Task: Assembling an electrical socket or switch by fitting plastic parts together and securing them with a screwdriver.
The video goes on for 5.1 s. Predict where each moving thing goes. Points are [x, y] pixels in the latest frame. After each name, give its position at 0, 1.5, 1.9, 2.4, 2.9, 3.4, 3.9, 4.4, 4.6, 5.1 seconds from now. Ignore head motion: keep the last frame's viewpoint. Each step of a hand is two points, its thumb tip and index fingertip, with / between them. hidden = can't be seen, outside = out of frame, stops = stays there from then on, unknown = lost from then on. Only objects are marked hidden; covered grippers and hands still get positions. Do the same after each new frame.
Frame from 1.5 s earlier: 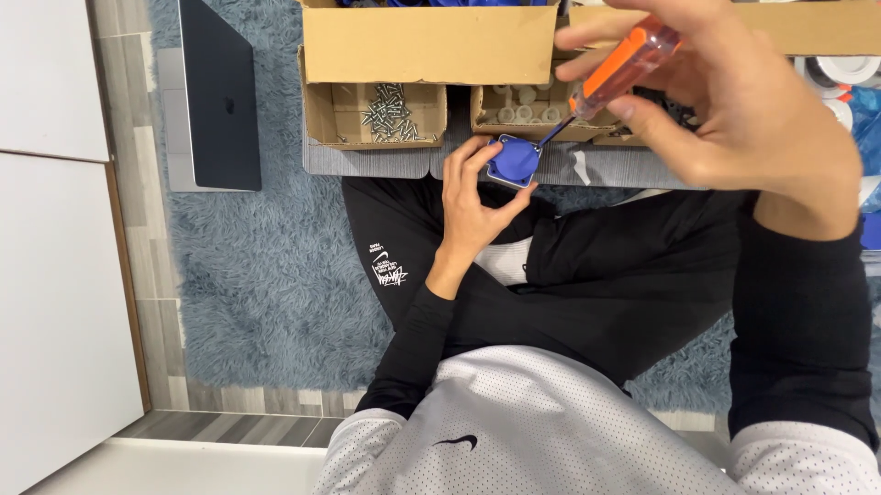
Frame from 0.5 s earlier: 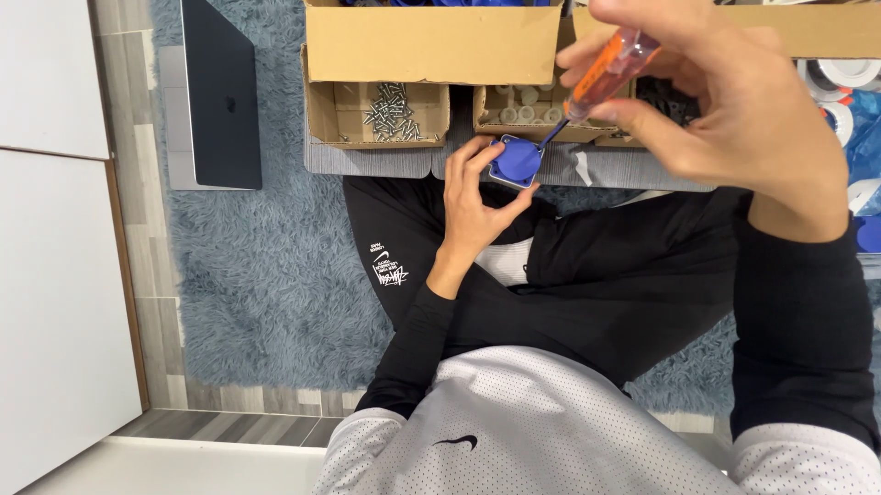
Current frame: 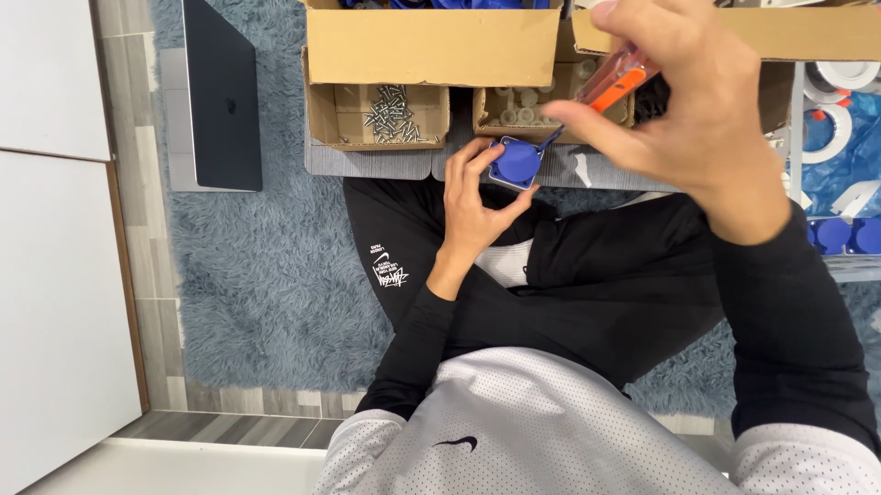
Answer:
orange-handled screwdriver: [606, 85] [602, 81] [606, 81] [604, 91] [600, 81] [595, 91] [588, 95] [588, 93] [591, 87] [592, 106]
right hand: [552, 98]/[597, 22] [556, 89]/[596, 15] [608, 100]/[598, 5] [541, 101]/[606, 20] [574, 97]/[600, 15] [557, 123]/[589, 34] [561, 111]/[572, 46] [551, 83]/[588, 30] [558, 86]/[596, 13] [579, 123]/[607, 53]

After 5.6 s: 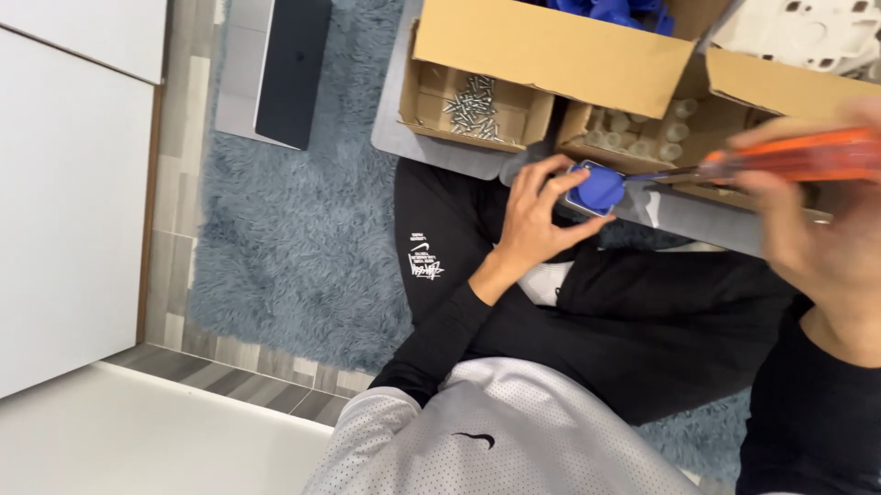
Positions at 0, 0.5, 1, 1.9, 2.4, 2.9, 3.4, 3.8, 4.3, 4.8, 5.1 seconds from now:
orange-handled screwdriver: [764, 162] [660, 137] [599, 135] [705, 178] [761, 257] [775, 267] [835, 255] [842, 214] [786, 189] [774, 194] [792, 183]
small metal screw: hidden hidden hidden [540, 125] [546, 207] [576, 226] [610, 259] [672, 234] [677, 221] [666, 216] [686, 216]
left hand: [609, 215]/[583, 173] [610, 223]/[583, 173] [585, 217]/[585, 186] [573, 223]/[550, 192] [544, 215]/[547, 192] [561, 226]/[572, 217] [596, 264]/[604, 257] [603, 228]/[617, 189] [608, 224]/[608, 180] [618, 225]/[607, 186] [618, 226]/[607, 185]
right hand: [751, 160]/[768, 135] [670, 148]/[745, 120] [599, 145]/[647, 124] [734, 189]/[797, 183] [822, 271]/[864, 256] [826, 283]/[880, 265] [864, 272]/outside [807, 221]/outside [751, 202]/[880, 135] [688, 184]/[835, 131] [756, 211]/[845, 126]

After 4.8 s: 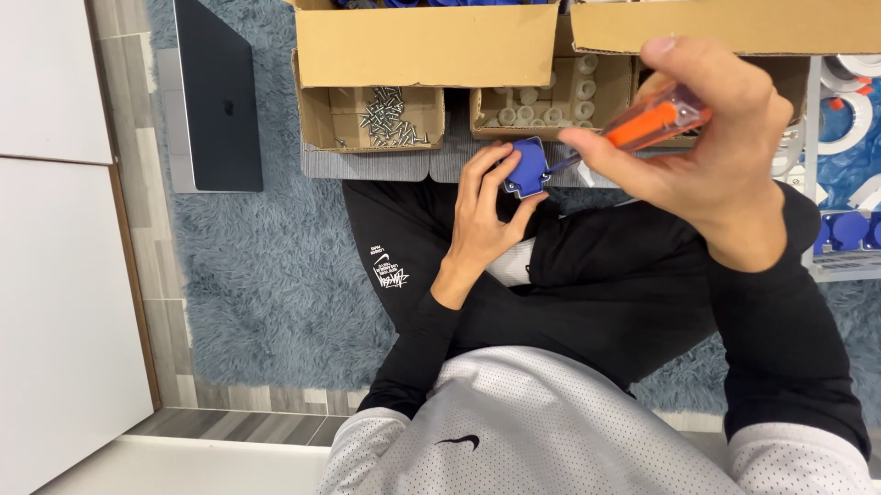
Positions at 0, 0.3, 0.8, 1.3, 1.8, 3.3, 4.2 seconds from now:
orange-handled screwdriver: [633, 129] [625, 118] [625, 134] [615, 131] [620, 132] [613, 140] [596, 148]
right hand: [563, 139]/[660, 55] [612, 152]/[643, 52] [572, 135]/[632, 72] [594, 172]/[611, 68] [554, 134]/[614, 77] [596, 159]/[608, 90] [567, 171]/[584, 103]

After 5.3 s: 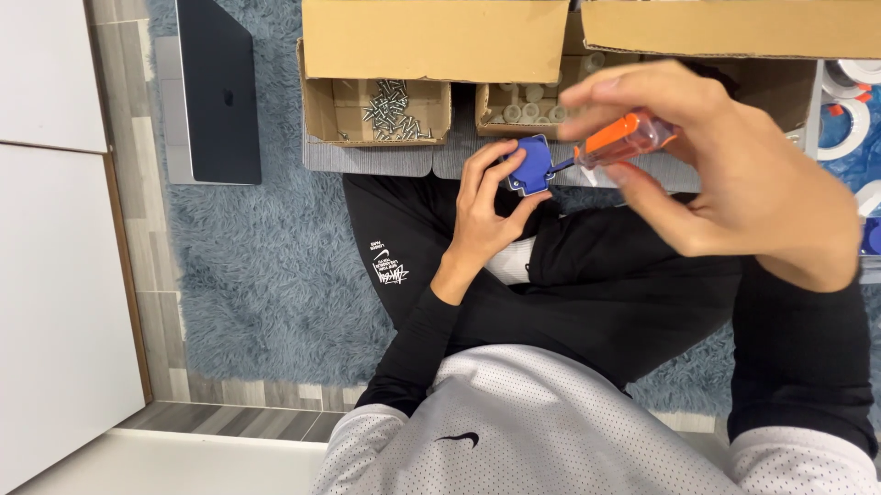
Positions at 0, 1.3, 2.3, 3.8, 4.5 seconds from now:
orange-handled screwdriver: [610, 142] [620, 133] [621, 127] [611, 142] [640, 143]
right hand: [608, 164]/[594, 90] [568, 129]/[623, 83] [566, 123]/[636, 63] [619, 156]/[611, 81] [604, 146]/[685, 64]

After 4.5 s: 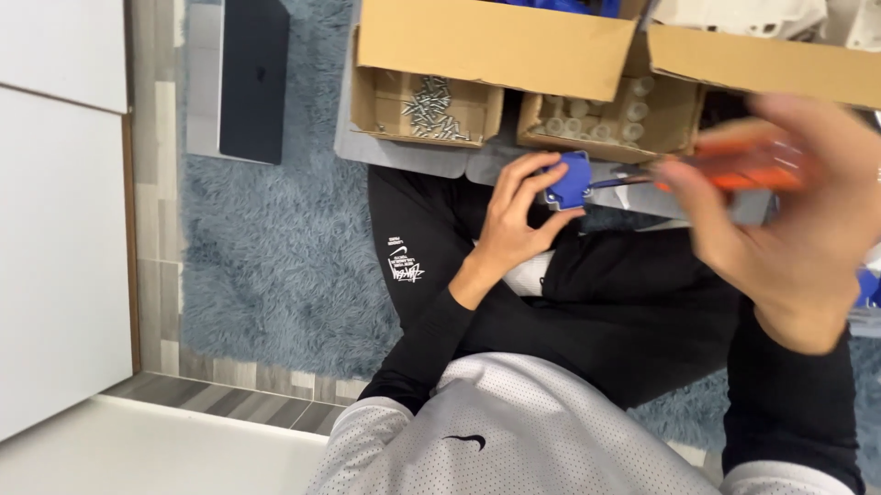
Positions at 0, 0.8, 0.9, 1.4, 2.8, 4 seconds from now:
orange-handled screwdriver: [709, 172] [540, 111] [536, 110] [540, 113] [676, 234] [684, 238]
small metal screw: [588, 193] hidden hidden hidden [551, 200] [551, 200]
small metal screw: hidden hidden hidden hidden [500, 204] [533, 235]
left hand: [581, 208]/[562, 168] [578, 208]/[561, 167] [577, 207]/[561, 167] [563, 208]/[569, 165] [509, 206]/[510, 186] [532, 239]/[540, 234]
right hand: [666, 170]/[776, 99] [540, 119]/[579, 96] [536, 120]/[574, 97] [537, 115]/[583, 91] [722, 246]/[772, 239] [732, 239]/[762, 231]

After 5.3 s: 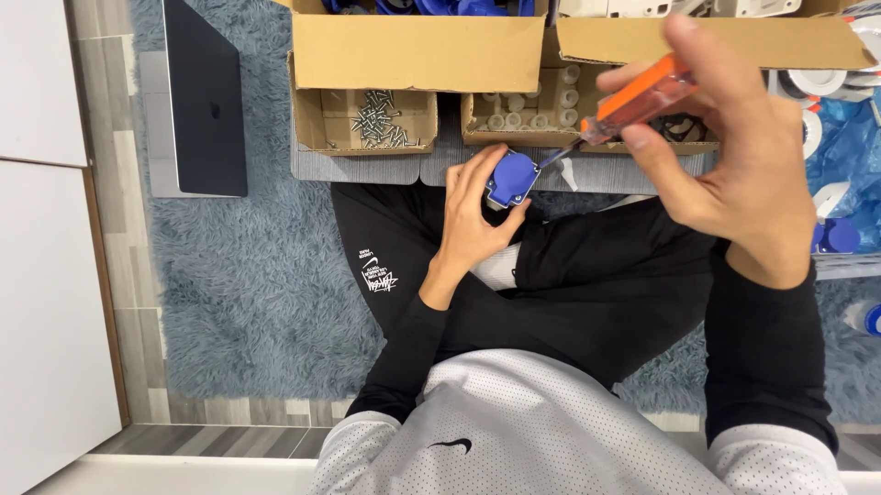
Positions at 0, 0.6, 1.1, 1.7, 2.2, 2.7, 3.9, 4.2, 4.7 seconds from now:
orange-handled screwdriver: [622, 107] [620, 100] [614, 104] [611, 109] [612, 112] [608, 128] [598, 136] [613, 125] [611, 122]
right hand: [629, 115]/[673, 25] [551, 108]/[633, 26] [584, 131]/[618, 36] [565, 118]/[619, 44] [569, 120]/[604, 53] [554, 131]/[605, 65] [610, 150]/[590, 95] [565, 132]/[608, 79] [623, 135]/[608, 60]

